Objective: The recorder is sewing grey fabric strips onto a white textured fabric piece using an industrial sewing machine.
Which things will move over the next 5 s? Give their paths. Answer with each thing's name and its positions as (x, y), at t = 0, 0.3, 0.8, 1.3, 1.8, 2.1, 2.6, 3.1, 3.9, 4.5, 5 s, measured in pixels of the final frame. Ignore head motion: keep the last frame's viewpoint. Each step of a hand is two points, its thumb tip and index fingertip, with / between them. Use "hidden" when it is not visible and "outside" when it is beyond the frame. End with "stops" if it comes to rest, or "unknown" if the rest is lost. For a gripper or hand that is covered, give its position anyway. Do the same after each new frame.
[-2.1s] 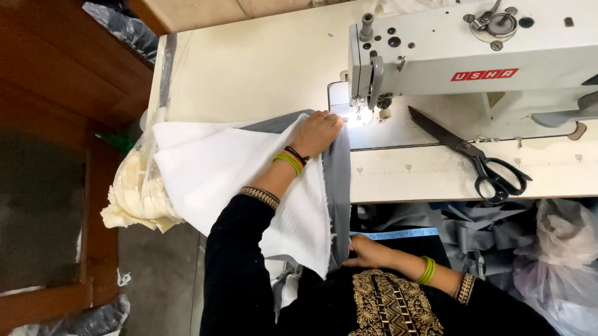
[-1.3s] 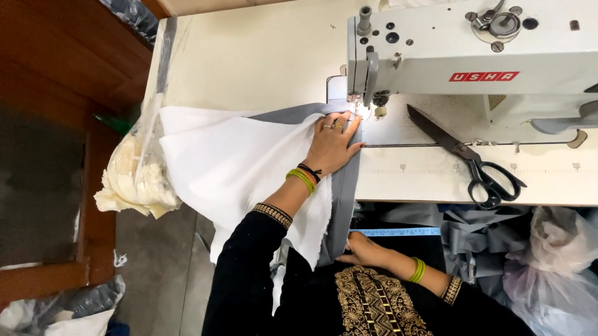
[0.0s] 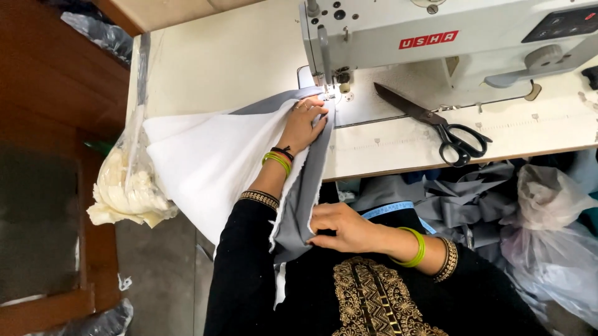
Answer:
white and grey layered fabric piece: (243, 164) (244, 161) (244, 161) (246, 154) (245, 155) (245, 150) (236, 138) (232, 141) (232, 132) (229, 135) (234, 133)
left hand: (323, 118)/(325, 112) (332, 139)/(331, 119) (335, 147)/(333, 121) (331, 128)/(330, 105) (331, 171)/(331, 144) (330, 164)/(331, 138) (322, 140)/(324, 115) (277, 130)/(258, 107) (313, 212)/(319, 185) (305, 200)/(308, 195) (307, 192)/(312, 188)
right hand: (312, 244)/(316, 235) (329, 254)/(331, 246) (333, 254)/(328, 249) (336, 233)/(332, 229) (336, 232)/(331, 226) (338, 225)/(333, 218) (336, 198)/(334, 175) (331, 189)/(326, 174) (334, 192)/(325, 180) (333, 201)/(326, 193) (330, 191)/(324, 188)

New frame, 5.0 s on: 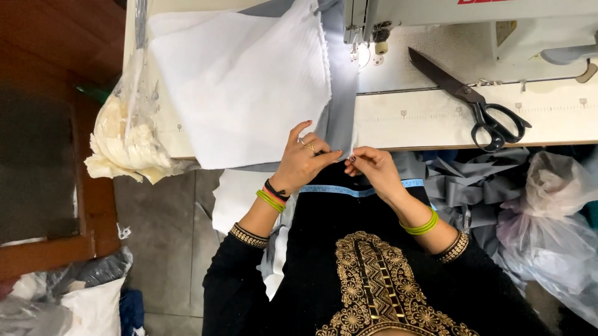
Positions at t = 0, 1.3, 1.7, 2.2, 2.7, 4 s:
white and grey layered fabric piece: (254, 86) (254, 87) (258, 87) (255, 78) (252, 55) (241, 38)
left hand: (333, 158)/(339, 155) (331, 143)/(343, 136) (342, 158)/(350, 151) (342, 135)/(350, 131) (339, 106)/(347, 101) (352, 75)/(350, 72)
right hand: (354, 158)/(347, 155) (368, 145)/(363, 145) (413, 118)/(413, 111) (407, 121)/(407, 117) stops

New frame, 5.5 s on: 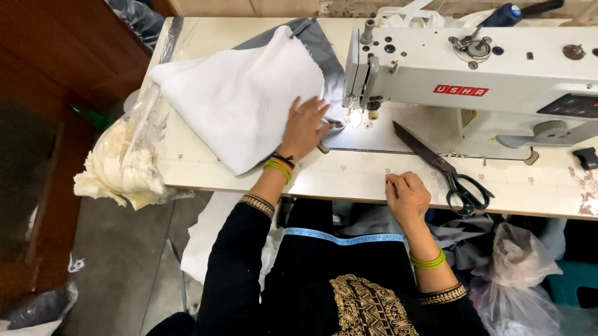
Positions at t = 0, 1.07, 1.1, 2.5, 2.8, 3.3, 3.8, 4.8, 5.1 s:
white and grey layered fabric piece: (250, 93) (292, 176) (292, 176) (280, 185) (281, 185) (279, 184) (271, 183) stops
left hand: (328, 124)/(325, 106) (249, 196)/(222, 187) (248, 196)/(221, 188) (322, 146)/(322, 135) (337, 134)/(335, 130) (327, 127)/(329, 122) (319, 122)/(321, 118) (320, 118)/(319, 119) (330, 126)/(322, 127)
right hand: (389, 181)/(389, 177) (369, 213)/(365, 211) (369, 213)/(364, 211) (348, 226)/(337, 225) (345, 224)/(335, 222) (344, 218)/(333, 216) (351, 210)/(352, 199) (341, 219)/(332, 212) (340, 219)/(334, 214)

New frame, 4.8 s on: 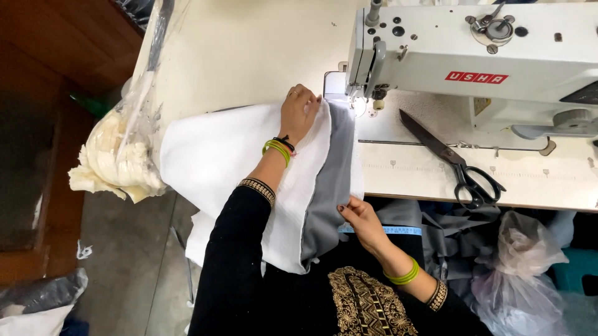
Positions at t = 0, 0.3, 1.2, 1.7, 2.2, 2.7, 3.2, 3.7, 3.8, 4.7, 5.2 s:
white and grey layered fabric piece: (266, 175) (267, 176) (266, 173) (265, 173) (265, 172) (263, 173) (264, 163) (270, 151) (268, 150) (265, 154) (266, 179)
left hand: (316, 102)/(315, 104) (327, 111)/(319, 112) (339, 132)/(344, 115) (346, 139)/(348, 113) (347, 145)/(351, 135) (348, 175)/(351, 152) (348, 153)/(352, 131) (345, 130)/(347, 106) (334, 128)/(328, 101) (257, 151)/(256, 138) (282, 287)/(276, 263)
right hand: (340, 208)/(332, 201) (340, 208)/(333, 202) (342, 213)/(339, 209) (346, 211)/(345, 211) (350, 212)/(349, 213) (345, 225)/(346, 228) (347, 217)/(346, 219) (342, 217)/(337, 215) (340, 224)/(336, 224) (331, 260)/(326, 251) (325, 281)/(318, 269)

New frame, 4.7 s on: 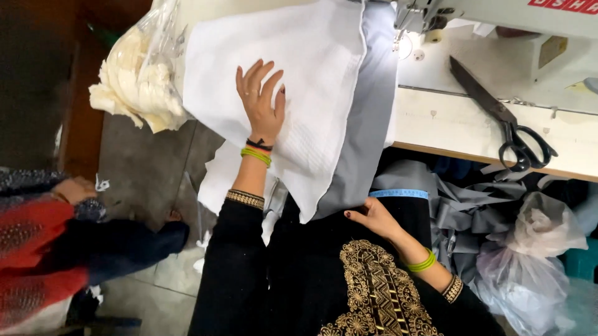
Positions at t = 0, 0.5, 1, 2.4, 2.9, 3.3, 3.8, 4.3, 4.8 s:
white and grey layered fabric piece: (292, 95) (290, 122) (307, 143) (326, 189) (319, 144) (311, 136) (308, 182) (310, 201) (323, 211)
left hand: (283, 89)/(284, 74) (298, 232)/(294, 209) (319, 241)/(314, 238) (370, 296)/(372, 283) (345, 283)/(356, 281) (346, 290)/(357, 286) (363, 302)/(374, 304) (366, 330)/(379, 334) outside
right hand: (346, 214)/(341, 205) (339, 233)/(333, 221) (377, 244)/(373, 228) (398, 299)/(420, 310) (385, 171)/(394, 160) (352, 193)/(351, 191) (368, 269)/(363, 262) (375, 301)/(370, 299) (385, 318)/(378, 320)

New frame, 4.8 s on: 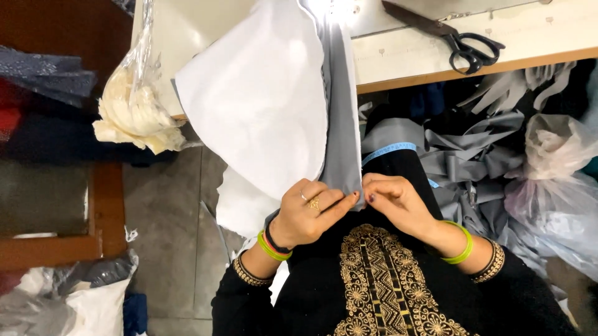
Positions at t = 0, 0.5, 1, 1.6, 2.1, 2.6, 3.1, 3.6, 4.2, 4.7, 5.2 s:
white and grey layered fabric piece: (273, 101) (271, 85) (266, 68) (271, 70) (268, 72) (267, 62) (265, 59) (258, 44) (245, 28) (237, 4) (256, 37)
left hand: (341, 206)/(356, 196) (347, 168)/(349, 147) (336, 169)/(346, 157) (330, 177)/(344, 162) (326, 176)/(339, 165) (327, 157)/(339, 144) (323, 142)/(337, 128) (328, 140)/(336, 127) (321, 139)/(326, 131) (293, 102)/(298, 82) (323, 112)/(334, 99)
right hand: (364, 199)/(359, 204) (358, 174)/(356, 179) (329, 67)/(320, 61) (340, 131)/(333, 127) (352, 168)/(344, 164) (324, 162)/(319, 159) (322, 172)/(318, 169) (248, 93)/(238, 87) (201, 22)/(198, 2) outside (307, 125)/(300, 119)

